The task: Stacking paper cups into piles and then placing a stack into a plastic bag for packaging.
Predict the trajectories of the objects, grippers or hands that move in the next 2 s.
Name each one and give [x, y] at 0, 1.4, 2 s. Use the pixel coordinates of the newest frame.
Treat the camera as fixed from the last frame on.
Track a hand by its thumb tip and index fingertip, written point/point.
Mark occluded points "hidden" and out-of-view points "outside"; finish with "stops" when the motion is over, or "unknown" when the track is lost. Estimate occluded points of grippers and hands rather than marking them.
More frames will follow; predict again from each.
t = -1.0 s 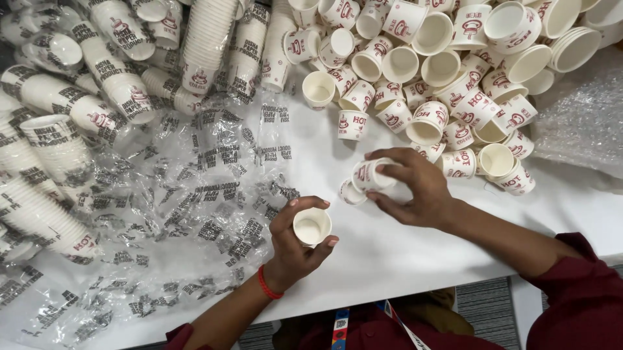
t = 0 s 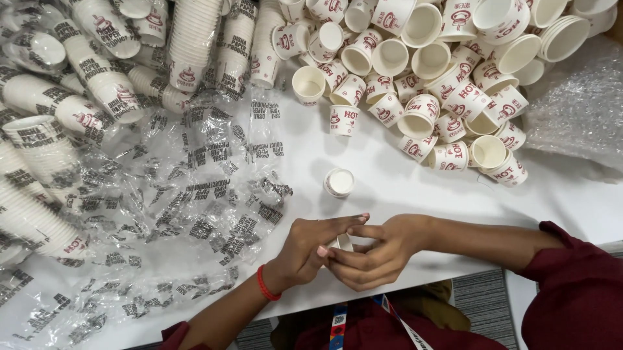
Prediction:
stack of white paper cups: [339, 246] hidden [337, 267]
white paper cup with red print: [309, 85] [296, 85] [343, 260]
left hand: [327, 235]/[359, 217] [289, 128]/[284, 122] [352, 277]/[329, 235]
right hand: [349, 241]/[335, 259] [343, 212]/[343, 201] [358, 259]/[350, 251]

